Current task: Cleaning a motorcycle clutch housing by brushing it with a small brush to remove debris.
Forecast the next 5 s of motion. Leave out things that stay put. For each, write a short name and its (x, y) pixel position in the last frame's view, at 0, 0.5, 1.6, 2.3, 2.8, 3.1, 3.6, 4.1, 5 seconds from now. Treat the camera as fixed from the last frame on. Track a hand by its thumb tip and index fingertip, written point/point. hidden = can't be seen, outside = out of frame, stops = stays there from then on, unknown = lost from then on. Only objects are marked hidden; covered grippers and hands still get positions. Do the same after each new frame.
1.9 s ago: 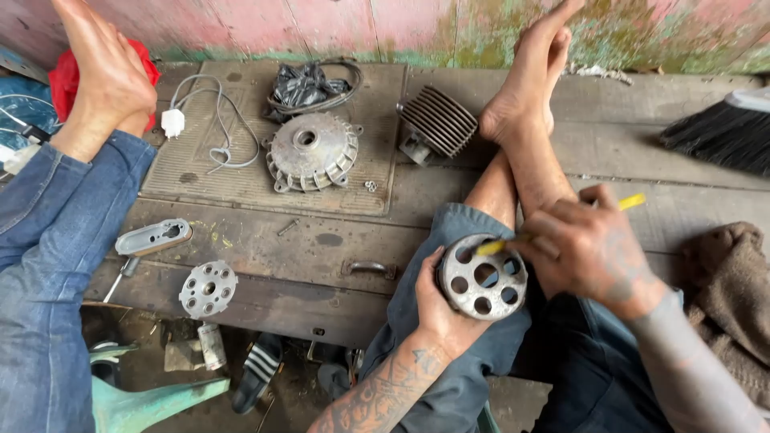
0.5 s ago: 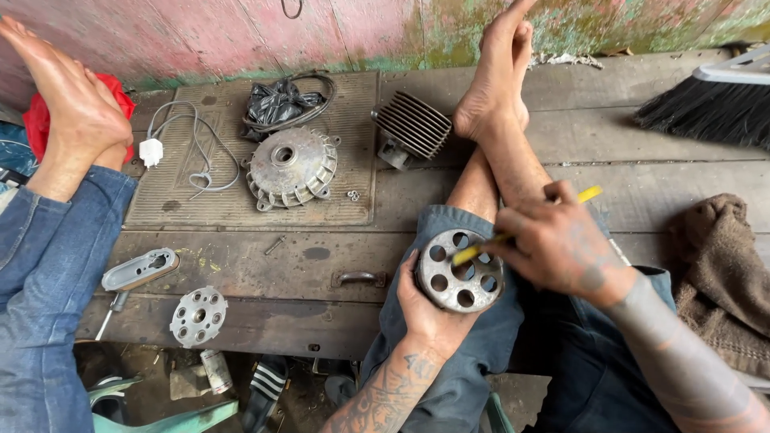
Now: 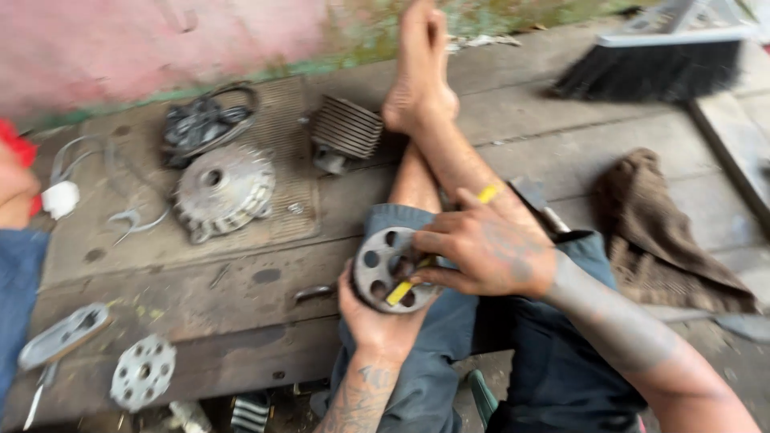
small yellow brush: (442, 245) (439, 235) (455, 214) (442, 227) (423, 254) (424, 251) (439, 239) (451, 227) (465, 220)
left hand: (356, 251)/(382, 266) (346, 266)/(376, 235) (347, 261)/(381, 235) (353, 256)/(392, 237) (367, 256)/(410, 232) (370, 257)/(409, 242) (357, 258)/(399, 231) stops
right hand: (413, 278)/(428, 258) (405, 262)/(413, 237) (425, 240)/(432, 219) (401, 261)/(427, 242) (390, 294)/(405, 276) (389, 292)/(404, 273) (395, 277)/(416, 255) (407, 262)/(425, 243) (417, 244)/(451, 237)

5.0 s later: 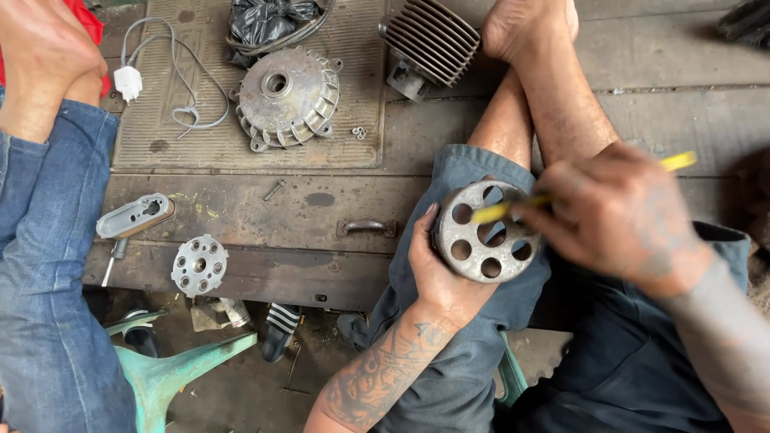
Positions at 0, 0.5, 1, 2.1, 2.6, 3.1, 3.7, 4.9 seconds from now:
small yellow brush: (582, 188) (598, 175) (577, 180) (546, 205) (538, 223) (590, 176) (584, 181) (573, 195)
left hand: (436, 206)/(487, 186) (437, 207)/(489, 183) (447, 204)/(495, 190) (452, 195)/(477, 215) (445, 205)/(488, 206) (447, 207)/(496, 192) (445, 206)/(499, 187) (444, 207)/(489, 193)
right hand: (511, 205)/(556, 205) (525, 187)/(581, 185) (510, 196)/(553, 189) (499, 231)/(515, 216) (486, 254)/(509, 235) (523, 190)/(571, 184) (522, 205)/(549, 189) (512, 225)/(534, 214)

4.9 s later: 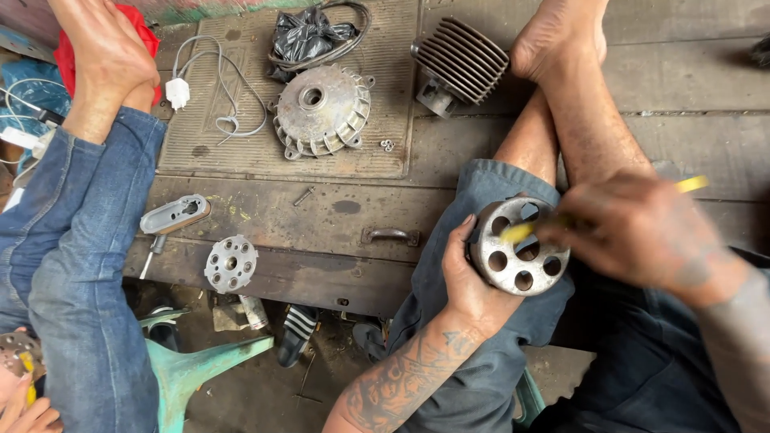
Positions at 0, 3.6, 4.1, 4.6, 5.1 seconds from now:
small yellow brush: (604, 209) hidden hidden (590, 230) (594, 221)
left hand: (473, 216)/(519, 204) (496, 208)/(520, 208) (497, 201)/(509, 214) (487, 206)/(509, 208) (477, 211)/(509, 207)

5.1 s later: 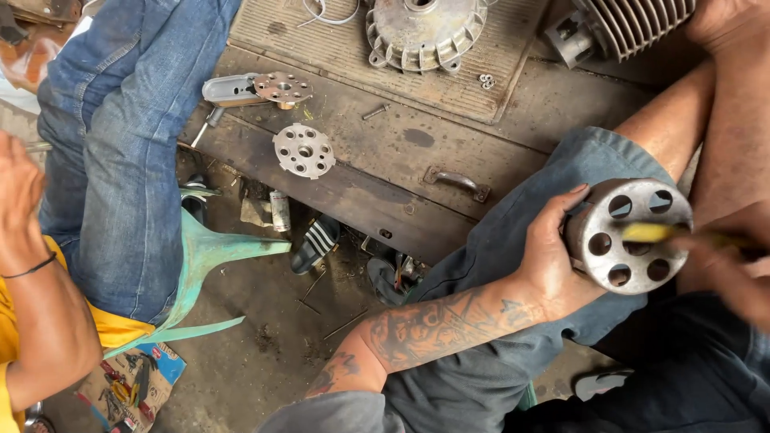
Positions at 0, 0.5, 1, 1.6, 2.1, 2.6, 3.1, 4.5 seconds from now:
round metal clutch housing with holes: (630, 236) (632, 235) (634, 240) (640, 252) (636, 247) (646, 255) (639, 250) (632, 246)
small yellow brush: (710, 238) (691, 249) (705, 244) outside (737, 275) outside (746, 274) (732, 268)
left hand: (587, 186)/(629, 193) (585, 186)/(640, 197) (589, 188)/(633, 202) (594, 200)/(657, 205) (589, 197)/(644, 214) (596, 201)/(687, 204) (590, 199)/(673, 197) (586, 197)/(662, 193)
right hand: (679, 241)/(691, 242) (651, 263)/(658, 254) (686, 253)/(701, 244) (740, 228)/outside (642, 281)/(684, 283) (697, 259)/(751, 251) (644, 276)/(698, 279) (662, 306)/(675, 273)

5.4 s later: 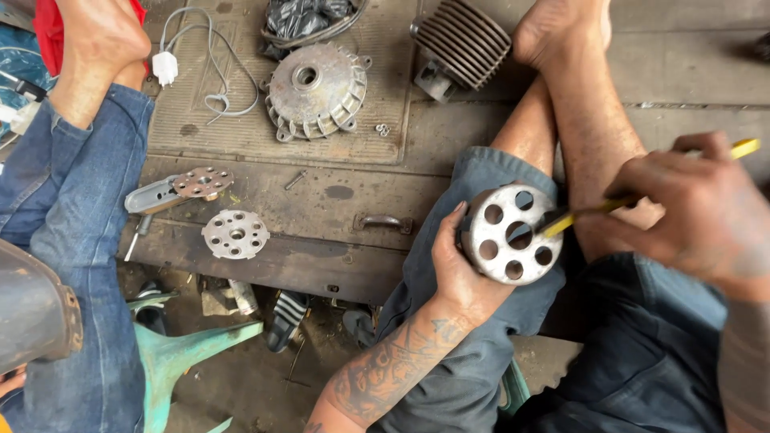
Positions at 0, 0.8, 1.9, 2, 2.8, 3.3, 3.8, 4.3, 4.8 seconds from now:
round metal clutch housing with holes: (513, 233) (509, 235) (503, 231) (505, 233) (468, 385) outside outside outside outside
small yellow brush: (650, 190) (610, 225) (574, 240) (595, 223) outside outside outside outside outside
left hand: (466, 203)/(512, 192) (465, 206)/(518, 197) (456, 204)/(501, 201) (457, 206)/(511, 194) (433, 359)/(492, 360) outside outside outside outside
right hand: (583, 224)/(621, 205) (548, 253)/(589, 240) (526, 278)/(551, 254) (544, 258)/(579, 242) outside outside outside outside outside

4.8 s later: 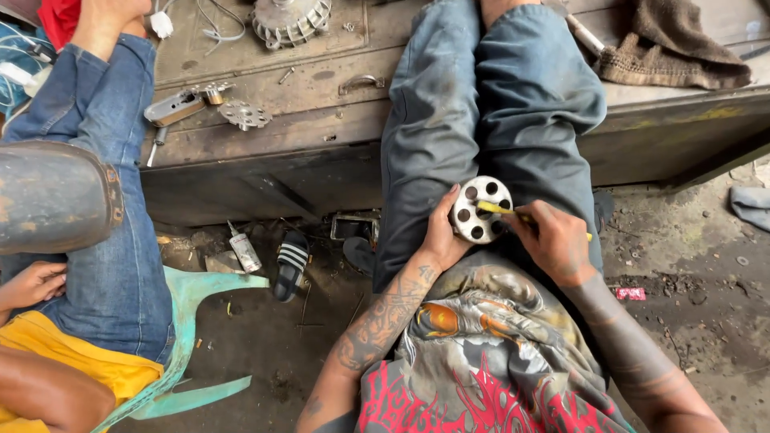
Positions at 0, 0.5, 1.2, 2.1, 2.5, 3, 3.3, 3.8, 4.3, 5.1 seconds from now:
small yellow brush: (533, 220) (528, 231) (525, 226) (528, 198) (515, 204) (524, 198) (516, 206) (524, 194) (526, 194) (516, 207)
left hand: (461, 181)/(482, 190) (456, 181)/(475, 189) (448, 176)/(471, 180) (442, 181)/(469, 181) (443, 176)/(475, 178) (454, 176)/(480, 181) (450, 180)/(476, 183) (459, 180)/(488, 185) (462, 181)/(491, 190) (457, 180)/(484, 189)
right hand: (511, 219)/(521, 213) (503, 232)/(512, 225) (502, 231)/(511, 226) (505, 201)/(510, 192) (493, 208)/(496, 199) (505, 196)/(509, 190) (495, 210)/(497, 204) (507, 194)/(520, 194) (513, 194)/(526, 192) (500, 208)/(514, 206)

